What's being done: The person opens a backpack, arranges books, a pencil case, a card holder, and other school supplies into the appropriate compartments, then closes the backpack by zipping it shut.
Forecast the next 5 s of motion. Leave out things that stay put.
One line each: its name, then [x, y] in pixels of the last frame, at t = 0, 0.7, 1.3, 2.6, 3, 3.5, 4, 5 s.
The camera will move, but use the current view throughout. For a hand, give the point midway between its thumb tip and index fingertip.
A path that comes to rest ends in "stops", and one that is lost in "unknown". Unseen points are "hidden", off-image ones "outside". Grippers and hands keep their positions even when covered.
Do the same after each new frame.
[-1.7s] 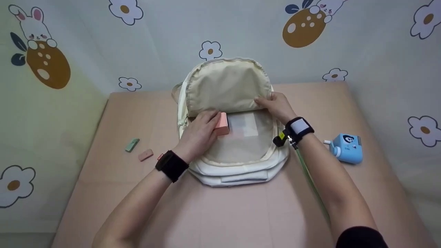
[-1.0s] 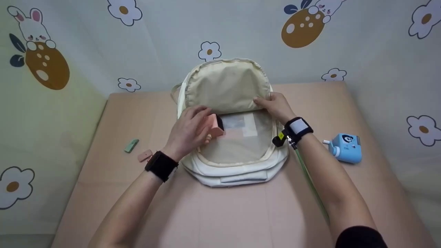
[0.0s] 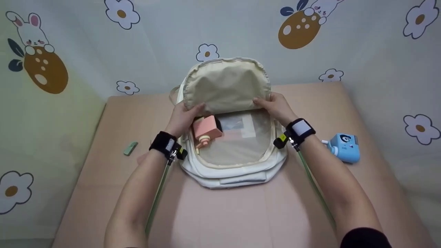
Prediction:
blue crank pencil sharpener: [344, 148] [344, 148] [341, 148] [250, 124] [243, 123] [244, 122] [244, 122] hidden
left hand: [201, 106] [198, 100] [199, 100] [199, 99] [198, 101] [199, 100] [201, 103] [200, 148]
right hand: [252, 102] [312, 119] [334, 149] [246, 126] [238, 126] [252, 105] [263, 88] [272, 139]

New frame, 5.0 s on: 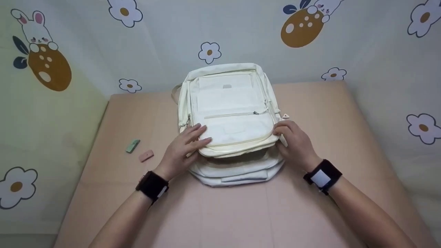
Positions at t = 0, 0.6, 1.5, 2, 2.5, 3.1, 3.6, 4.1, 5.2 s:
left hand: [203, 146] [203, 162] [206, 161] [192, 139] [187, 120] [183, 125] [184, 133] [186, 132] [189, 141]
right hand: [274, 137] [264, 155] [242, 152] [207, 152] [203, 155] [201, 153] [199, 153] [197, 147] [197, 149]

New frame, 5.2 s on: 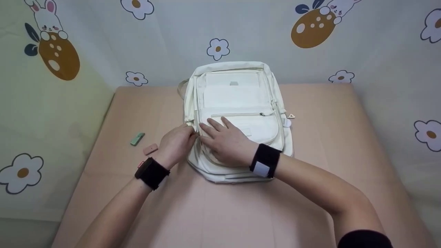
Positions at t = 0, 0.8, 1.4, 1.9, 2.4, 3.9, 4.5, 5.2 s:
left hand: [194, 137] [193, 140] [199, 158] [201, 161] [200, 162] [217, 173] [218, 176] [242, 175]
right hand: [202, 144] [217, 150] [216, 150] [220, 151] [249, 147] [261, 144] [269, 143] [268, 143]

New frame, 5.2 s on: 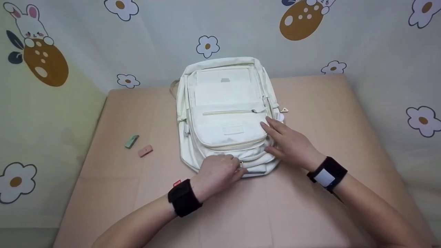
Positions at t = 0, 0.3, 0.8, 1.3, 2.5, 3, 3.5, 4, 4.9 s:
left hand: [236, 171] [227, 161] [219, 160] [220, 158] [218, 160] [224, 159] [243, 159] [237, 158] [241, 158]
right hand: [261, 138] [261, 138] [262, 138] [245, 171] [258, 162] [266, 162] [265, 160] [265, 161] [277, 147]

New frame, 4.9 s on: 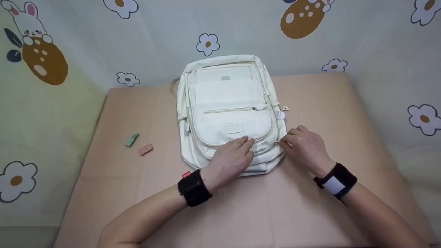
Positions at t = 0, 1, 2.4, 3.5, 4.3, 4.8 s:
left hand: [242, 157] [260, 154] [258, 156] [258, 155] [257, 156] [263, 149]
right hand: [278, 145] [278, 144] [277, 127] [273, 99] [271, 97] [269, 99]

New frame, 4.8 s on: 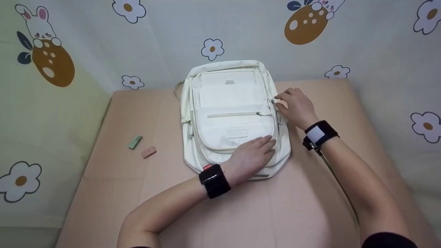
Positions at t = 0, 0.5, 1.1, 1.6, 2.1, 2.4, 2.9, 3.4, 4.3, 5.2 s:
left hand: [266, 153] [251, 135] [250, 135] [250, 136] [246, 139] [237, 141] [232, 141] [233, 142] [225, 144] unknown
right hand: [273, 104] [267, 111] [271, 112] [274, 123] [274, 122] [274, 122] [275, 125] [277, 139] [276, 145] [263, 154]

